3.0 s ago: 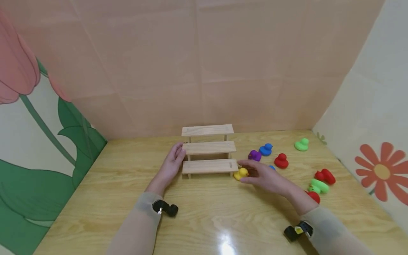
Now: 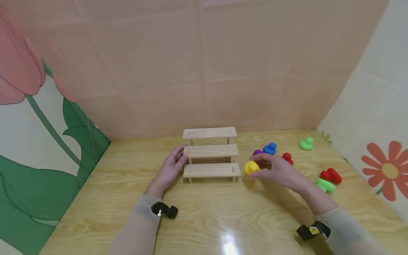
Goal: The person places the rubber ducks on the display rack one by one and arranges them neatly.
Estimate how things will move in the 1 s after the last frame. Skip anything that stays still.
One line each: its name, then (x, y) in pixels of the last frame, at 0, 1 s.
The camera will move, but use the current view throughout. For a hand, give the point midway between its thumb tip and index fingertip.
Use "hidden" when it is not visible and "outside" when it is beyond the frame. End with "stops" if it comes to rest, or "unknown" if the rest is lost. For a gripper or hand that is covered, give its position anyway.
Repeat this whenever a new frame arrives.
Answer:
yellow rubber duck: (252, 168) (224, 136)
right hand: (257, 169) (230, 136)

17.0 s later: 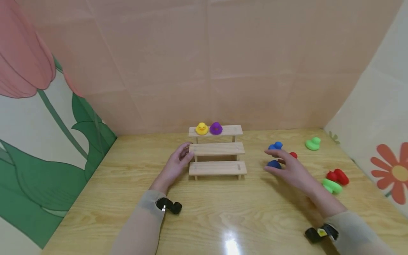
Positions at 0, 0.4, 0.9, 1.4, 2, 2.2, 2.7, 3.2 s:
right hand: (273, 159) (275, 159) (275, 163) (278, 163) (279, 163) (279, 164) (280, 163) (277, 156)

